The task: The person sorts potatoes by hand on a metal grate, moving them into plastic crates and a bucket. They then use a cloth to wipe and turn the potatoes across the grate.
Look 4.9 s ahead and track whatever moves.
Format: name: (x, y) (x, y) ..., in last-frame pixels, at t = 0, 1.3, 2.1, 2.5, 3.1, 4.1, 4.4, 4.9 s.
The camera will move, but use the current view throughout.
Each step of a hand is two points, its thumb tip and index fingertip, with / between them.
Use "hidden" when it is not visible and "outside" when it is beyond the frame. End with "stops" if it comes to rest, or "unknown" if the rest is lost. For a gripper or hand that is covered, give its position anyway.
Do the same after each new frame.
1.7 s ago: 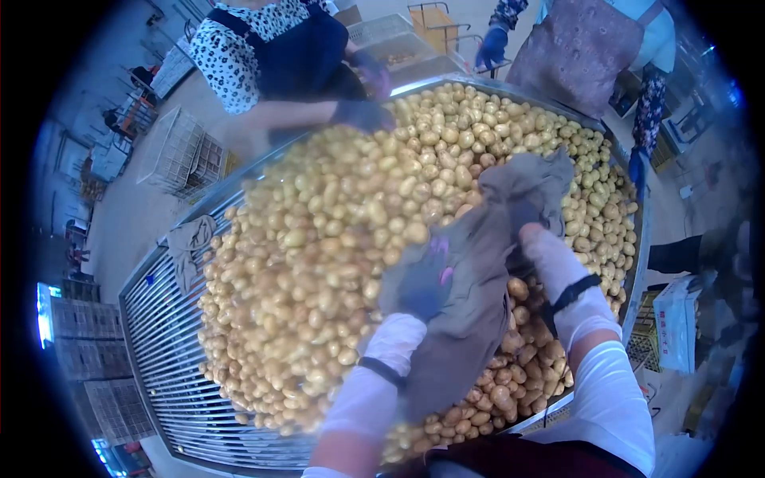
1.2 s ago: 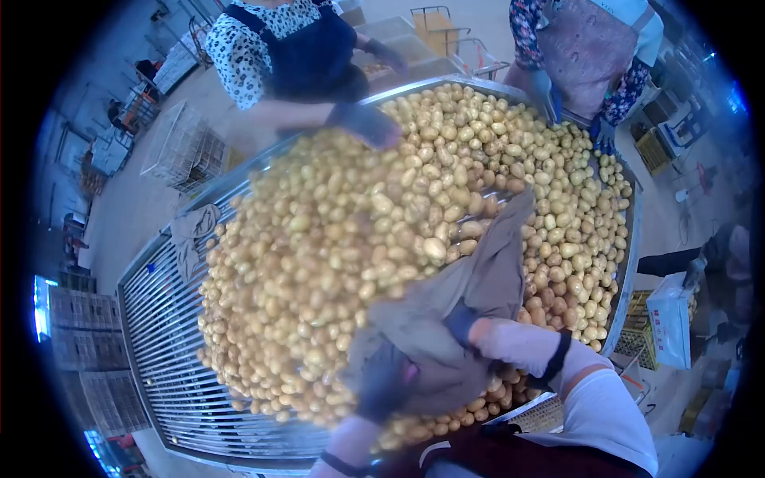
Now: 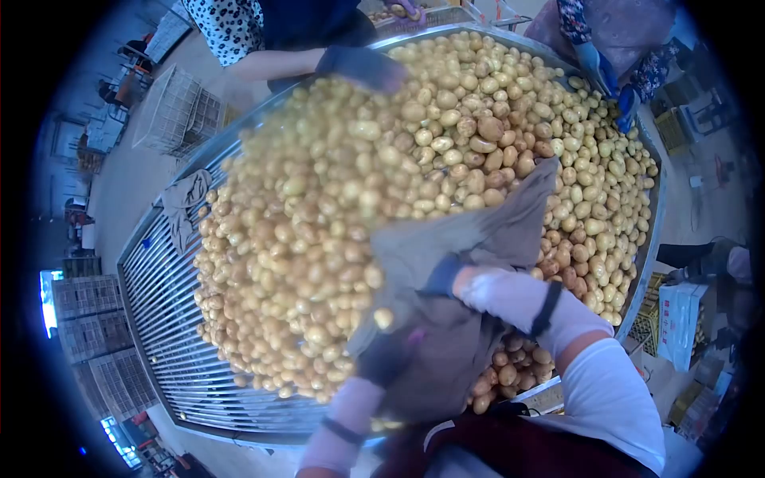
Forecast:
grey-brown wiping cloth: (454, 293) (458, 349) (497, 233) (476, 283) (474, 261) (423, 365) (302, 378) (264, 404)
left hand: (421, 330)/(406, 318) (311, 426)/(264, 417) (481, 272)/(473, 240) (444, 370)/(437, 342) (427, 337)/(422, 323) (374, 454)/(361, 426) outside/(269, 463) (280, 430)/(253, 427)
right hand: (390, 262)/(396, 250) (643, 427)/(652, 390) (527, 242)/(553, 210) (485, 353)/(483, 322) (499, 323)/(511, 314) outside outside (488, 382)/(490, 364)

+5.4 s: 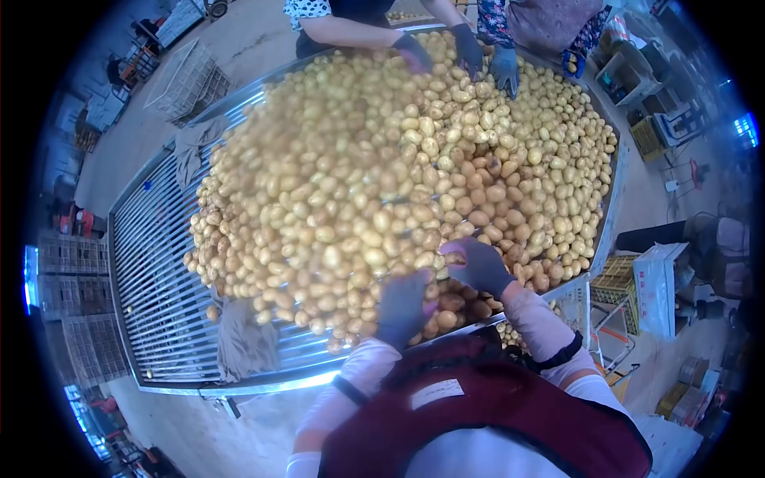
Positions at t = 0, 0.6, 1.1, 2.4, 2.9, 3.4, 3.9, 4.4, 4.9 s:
left hand: (435, 307)/(426, 272) (424, 308)/(417, 291) (436, 301)/(435, 290) (293, 305)/(290, 296) (312, 320)/(303, 307) (318, 310)/(305, 296) (493, 334)/(501, 299) (311, 272)/(305, 255) (279, 340)/(276, 333)
right hand: (451, 268)/(444, 247) (437, 277)/(426, 267) (541, 280)/(520, 270) (474, 254)/(477, 247) (416, 290)/(403, 274) (420, 283)/(416, 272) (520, 294)/(489, 288) (571, 407)/(570, 400) (408, 299)/(400, 272)

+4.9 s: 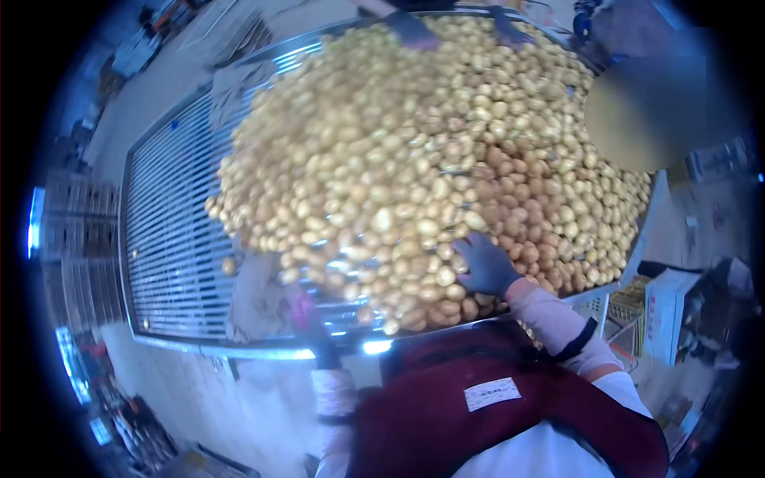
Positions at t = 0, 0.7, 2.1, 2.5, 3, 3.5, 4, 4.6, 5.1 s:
handful of potatoes: hidden hidden (499, 240) (553, 271) (585, 402) hidden hidden hidden hidden
handful of potatoes: hidden hidden hidden hidden hidden hidden hidden (471, 241) (481, 253)
left hand: (305, 302)/(303, 294) (342, 291)/(366, 275) (494, 214)/(495, 188) (561, 281)/(569, 256) (504, 244)/(510, 217) (499, 200)/(495, 185) (482, 191)/(482, 183) (462, 208)/(488, 207) (473, 227)/(488, 222)
right hand: (458, 276)/(455, 247) (465, 273)/(455, 248) (491, 253)/(488, 237) (572, 250)/(552, 231) (601, 406)/(602, 392) (548, 246)/(555, 231) (530, 231)/(531, 232) (516, 230)/(516, 227) (520, 236)/(524, 232)

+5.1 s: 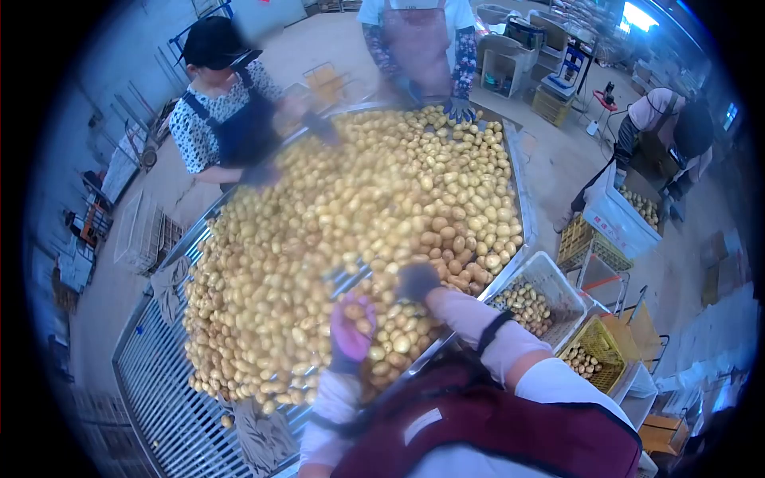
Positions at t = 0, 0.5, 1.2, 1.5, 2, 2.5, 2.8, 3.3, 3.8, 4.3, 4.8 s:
handful of potatoes: (357, 317) (484, 305) hidden hidden hidden hidden hidden hidden hidden hidden hidden
handful of potatoes: hidden hidden hidden hidden (363, 290) (475, 305) (587, 343) hidden hidden hidden hidden
left hand: (335, 304)/(350, 294) (486, 328)/(475, 292) (372, 297)/(372, 283) (377, 310)/(365, 293) (370, 306)/(360, 292) (480, 335)/(462, 280) (394, 308)/(374, 277) (365, 302)/(356, 282) (371, 286)/(358, 267) stops
right hand: (399, 284)/(402, 278) (492, 289)/(472, 290) (488, 253)/(491, 237) (447, 226)/(447, 215) (374, 287)/(367, 280) (477, 287)/(458, 293) (600, 340)/(587, 329) (445, 262)/(453, 234) (418, 178)/(422, 162) (418, 208)/(425, 194) (462, 243)/(461, 229)

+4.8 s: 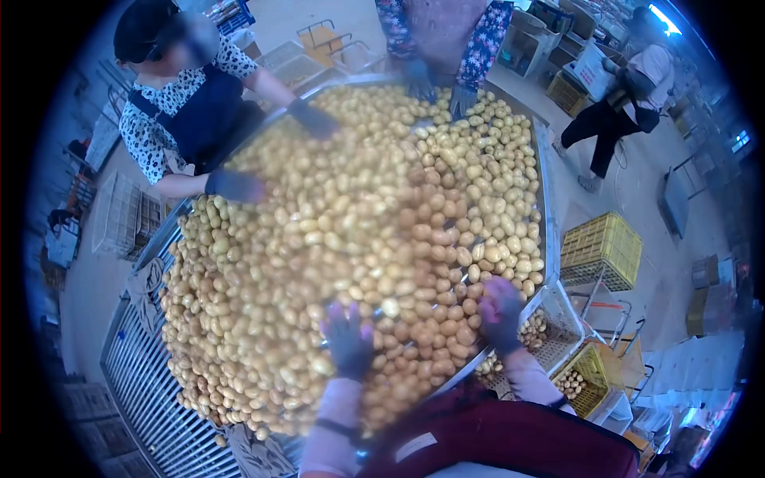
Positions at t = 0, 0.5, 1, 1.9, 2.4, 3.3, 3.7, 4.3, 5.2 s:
handful of potatoes: hidden hidden hidden hidden (361, 263) (576, 395) hidden hidden hidden
left hand: (368, 327)/(353, 306) (369, 328)/(353, 306) (369, 326)/(353, 304) (348, 247)/(342, 231) (327, 341)/(312, 321) (313, 370)/(298, 346) (356, 369)/(336, 348) (307, 315)/(276, 285) (320, 300)/(313, 285)
right hand: (483, 299)/(485, 283) (403, 194)/(404, 173) (393, 228)/(390, 209) (362, 246)/(362, 230) (358, 272)/(355, 256) (596, 392)/(587, 384) (527, 341)/(546, 327) (389, 218)/(391, 194) (302, 274)/(292, 258)

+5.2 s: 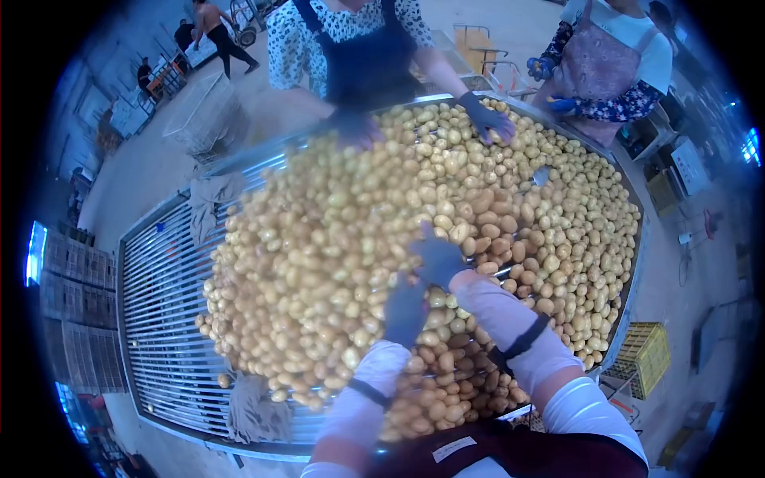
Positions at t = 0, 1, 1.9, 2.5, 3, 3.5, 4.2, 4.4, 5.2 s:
handful of potatoes: hidden hidden hidden hidden hidden hidden (476, 361) (504, 370) outside
left hand: (425, 301)/(424, 284) (537, 445)/(554, 428) (389, 395)/(380, 376) (389, 382)/(371, 358) (390, 378)/(368, 354) (369, 357)/(356, 336) (410, 344)/(408, 330) (432, 336)/(430, 329) (481, 421)/(498, 402)
right hand: (416, 268)/(414, 248) (565, 407)/(550, 395) (554, 394)/(572, 383) (506, 260)/(508, 243) (418, 299)/(421, 277) (402, 322)/(400, 308) (479, 359)/(468, 351) (526, 362)/(506, 354) (589, 477)/outside

